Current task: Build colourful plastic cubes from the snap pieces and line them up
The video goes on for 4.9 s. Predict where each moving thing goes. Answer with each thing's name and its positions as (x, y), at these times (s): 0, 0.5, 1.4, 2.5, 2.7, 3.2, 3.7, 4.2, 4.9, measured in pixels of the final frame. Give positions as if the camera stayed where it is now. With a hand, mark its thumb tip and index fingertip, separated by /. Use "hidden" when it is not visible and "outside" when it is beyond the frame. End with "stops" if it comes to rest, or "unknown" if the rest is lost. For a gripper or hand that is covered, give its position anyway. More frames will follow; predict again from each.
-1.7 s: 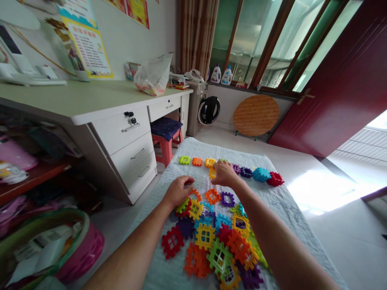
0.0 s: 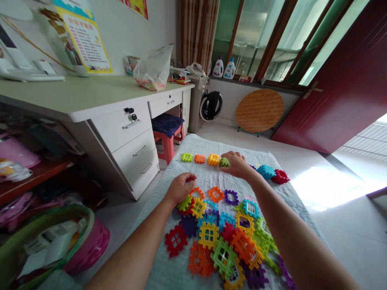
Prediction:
orange open square snap piece: (215, 194) (215, 194) (215, 194) (218, 186) (215, 184) (212, 176) (201, 181) (201, 183) (202, 157)
orange square snap piece: (197, 194) (197, 194) (199, 184) hidden hidden (199, 188) (200, 186) (201, 186) (202, 160)
left hand: (195, 183)/(197, 179) (195, 187)/(196, 184) (201, 188)/(200, 187) (220, 196)/(220, 187) (215, 195)/(214, 181) (211, 185)/(211, 175) (201, 189)/(197, 183) (201, 193)/(200, 184) (199, 163)/(200, 156)
right hand: (220, 169)/(220, 157) (239, 204)/(235, 192) (237, 204)/(233, 196) (237, 207)/(232, 199) (241, 205)/(236, 194) (244, 201)/(241, 194) stops

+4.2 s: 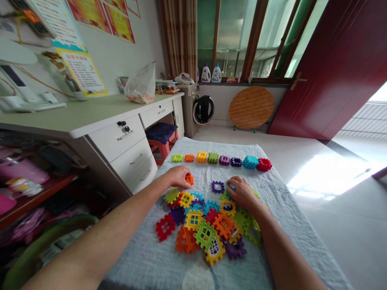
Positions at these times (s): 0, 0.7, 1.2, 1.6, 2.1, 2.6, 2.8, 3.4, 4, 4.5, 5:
orange open square snap piece: (189, 178) (189, 156) stops
orange square snap piece: (189, 180) (189, 158) (191, 158) (192, 158) (191, 159) hidden hidden hidden hidden hidden hidden
lime green solid snap piece: (172, 196) (172, 196) (172, 196) (172, 196) (172, 196) (173, 195) (173, 194) (176, 178) (176, 179) (176, 157) (178, 157)
left hand: (189, 187)/(189, 180) (187, 161)/(189, 155) (189, 162)/(191, 157) (188, 162)/(192, 159) (188, 164)/(194, 151) (171, 204)/(185, 188) (168, 203)/(183, 189) (178, 184)/(181, 172) (175, 185)/(178, 170) (174, 162)/(178, 151) (175, 162)/(181, 151)

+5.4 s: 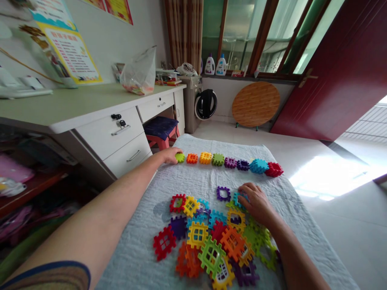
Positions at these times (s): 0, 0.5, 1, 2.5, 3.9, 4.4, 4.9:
red open square snap piece: (178, 203) (178, 203) (176, 203) (198, 186) stops
red window snap piece: (164, 242) (164, 242) (164, 242) (165, 238) (169, 193) (200, 182) (197, 181)
left hand: (175, 162)/(183, 154) (179, 194)/(190, 182) (174, 213)/(185, 191) (167, 254)/(176, 229) (166, 202)/(170, 194) (200, 191)/(202, 183) (193, 192)/(197, 182)

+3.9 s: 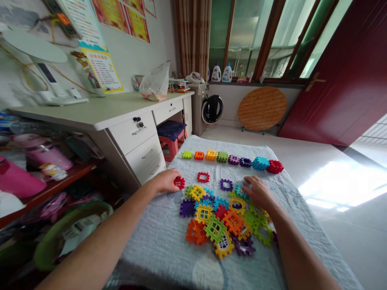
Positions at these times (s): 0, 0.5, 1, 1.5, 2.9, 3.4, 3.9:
red open square snap piece: (203, 177) (203, 177) (204, 176) (213, 175) (243, 176) (242, 175) (279, 161)
red window snap piece: (179, 183) (206, 175) (203, 174) (213, 173) (243, 174) (242, 174) (279, 159)
left hand: (177, 189)/(180, 184) (206, 181)/(207, 176) (200, 183)/(203, 175) (210, 181)/(212, 172) (199, 174)/(200, 170) stops
right hand: (243, 185)/(243, 180) (243, 186)/(242, 184) (243, 186)/(242, 183) (238, 184)/(236, 171) (242, 180)/(243, 174) (243, 180)/(245, 176) (281, 165)/(277, 157)

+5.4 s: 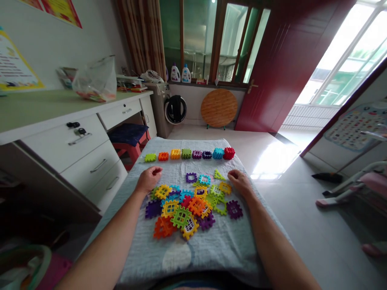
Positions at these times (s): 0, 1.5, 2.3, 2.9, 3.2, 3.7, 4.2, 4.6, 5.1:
yellow arched frame snap piece: (201, 192) (201, 192) (201, 191) (233, 177) (232, 179) (236, 175) (230, 179) (231, 179) (220, 178)
yellow snap piece with white lattice: (225, 188) (225, 188) (225, 188) (225, 188) (225, 188) (225, 188) (230, 181) (230, 182) (220, 180)
right hand: (229, 175)/(228, 176) (224, 183)/(224, 176) (205, 194)/(198, 194) (236, 173)/(236, 170) (236, 182)/(232, 170) (236, 181)/(231, 170) (229, 184)/(226, 174) (229, 184)/(228, 175) (219, 183)/(220, 173)

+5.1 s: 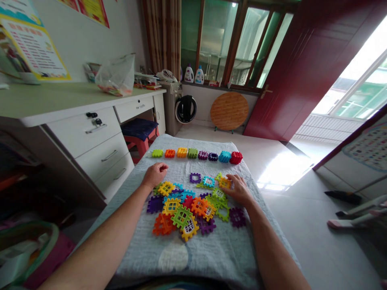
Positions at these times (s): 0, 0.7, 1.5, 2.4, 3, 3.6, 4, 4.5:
yellow arched frame snap piece: (225, 183) (226, 184) (212, 176) (167, 168) (173, 155) (184, 149) stops
yellow snap piece with white lattice: (225, 184) (226, 185) (212, 178) (167, 170) (173, 157) (184, 150) stops
left hand: (166, 170)/(168, 169) (205, 180)/(209, 176) (209, 182)/(210, 173) (165, 176)/(166, 170) (169, 164)/(172, 157) (181, 155)/(184, 148) (182, 155)/(185, 145) (167, 177)/(170, 174)

